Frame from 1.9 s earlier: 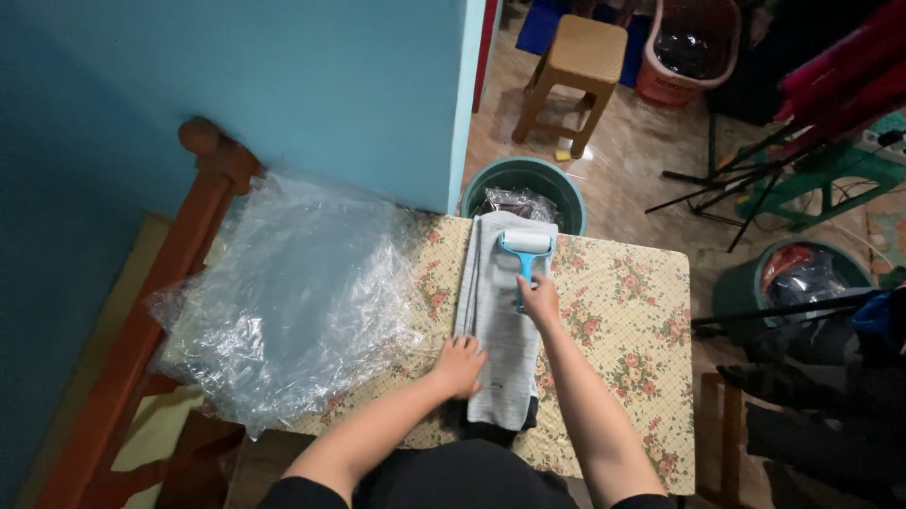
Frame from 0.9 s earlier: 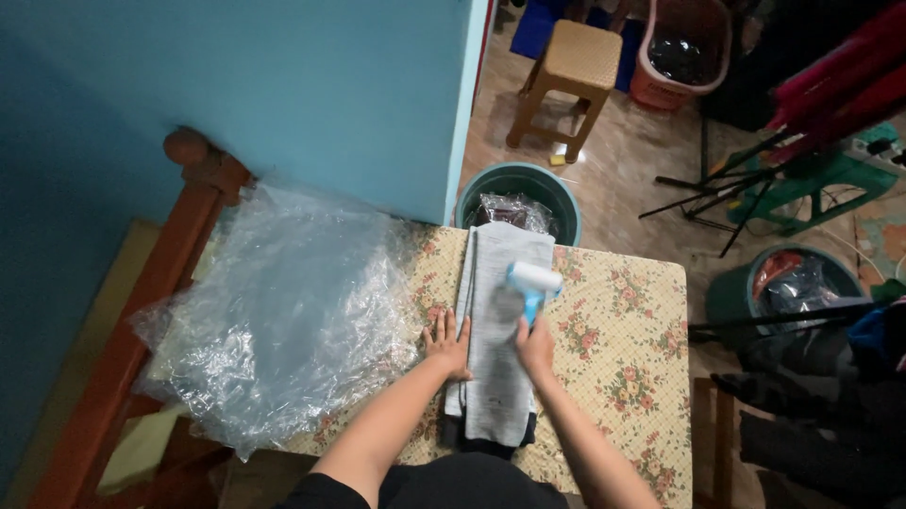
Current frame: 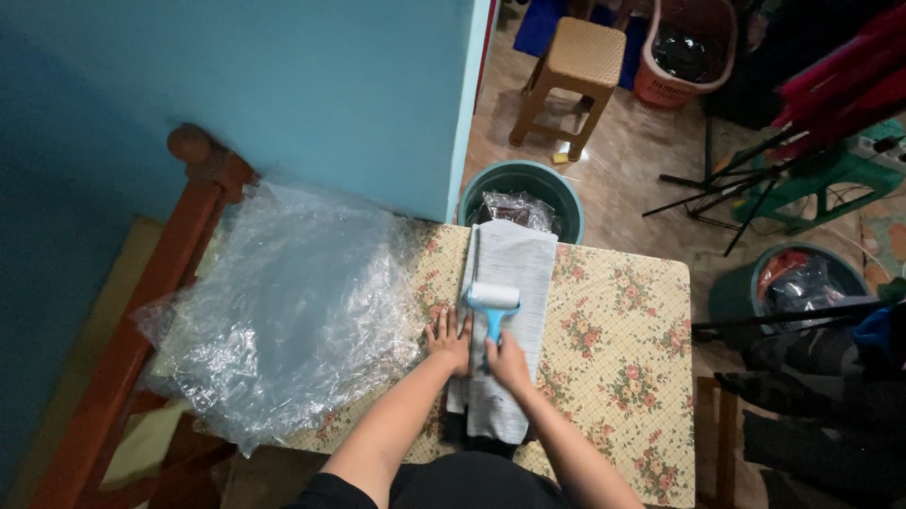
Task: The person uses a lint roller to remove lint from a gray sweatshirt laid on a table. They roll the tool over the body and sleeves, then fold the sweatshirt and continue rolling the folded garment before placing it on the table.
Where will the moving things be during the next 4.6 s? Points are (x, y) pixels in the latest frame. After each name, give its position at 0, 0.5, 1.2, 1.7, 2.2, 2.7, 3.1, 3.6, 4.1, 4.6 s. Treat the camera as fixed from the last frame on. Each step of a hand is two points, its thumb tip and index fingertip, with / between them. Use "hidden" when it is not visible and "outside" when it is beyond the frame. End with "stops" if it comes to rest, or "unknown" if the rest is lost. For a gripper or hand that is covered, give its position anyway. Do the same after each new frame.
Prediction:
blue lint roller: (494, 311) (506, 294) (489, 295) (485, 270) (494, 333) (496, 340) (496, 288) (491, 328) (486, 359) (497, 321)
gray sweatshirt with dark hem: (503, 332) (503, 332) (503, 332) (507, 314) stops
left hand: (471, 376)/(468, 317) (470, 370)/(469, 315) (465, 353)/(471, 333) (462, 412)/(484, 374) (473, 382)/(478, 376) (493, 398)/(482, 380) (483, 378)/(475, 374) (472, 370)/(465, 363) (477, 378)/(444, 340) (477, 374)/(461, 342)
right hand: (487, 338)/(494, 335) (498, 324)/(503, 324) (489, 325)/(493, 324) (480, 292)/(487, 296) (493, 360)/(501, 363) (492, 370)/(498, 363) (491, 311)/(495, 311) (489, 354)/(494, 353) (485, 385)/(493, 381) (496, 346)/(500, 345)

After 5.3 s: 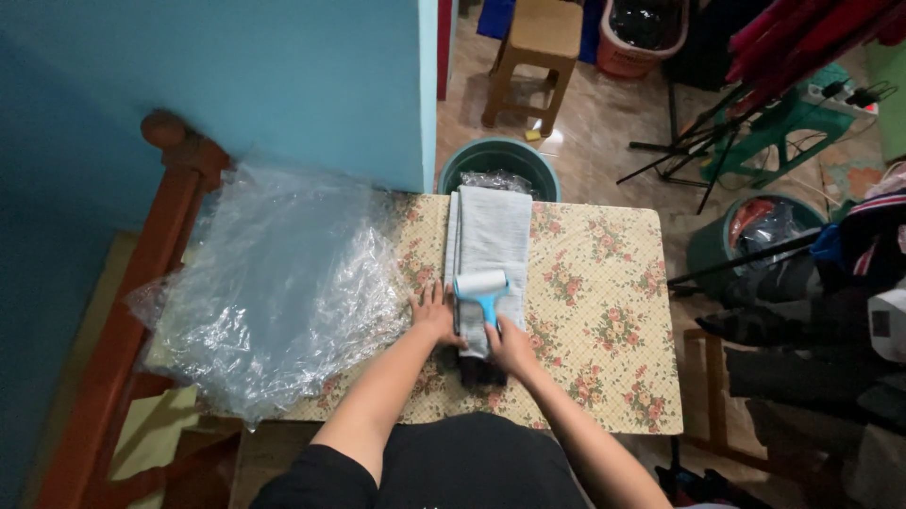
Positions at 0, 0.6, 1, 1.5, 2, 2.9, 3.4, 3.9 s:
blue lint roller: (486, 297) (519, 274) (511, 329) (502, 274) (569, 286) (574, 309) stops
gray sweatshirt with dark hem: (488, 283) (488, 283) (488, 283) (488, 283) (488, 283) (489, 266) (479, 292) (480, 309)
left hand: (466, 348)/(450, 287) (467, 345)/(451, 283) (468, 345)/(461, 286) (465, 347)/(476, 317) (455, 340)/(471, 324) (449, 336)/(475, 307) (457, 355)/(466, 347) (477, 322)/(482, 317)
right hand: (480, 326)/(484, 325) (516, 294)/(520, 302) (515, 363)/(515, 363) (499, 302)/(508, 308) (563, 309)/(567, 312) (506, 348)/(509, 290) (500, 401)/(493, 375) (508, 388)/(513, 361)

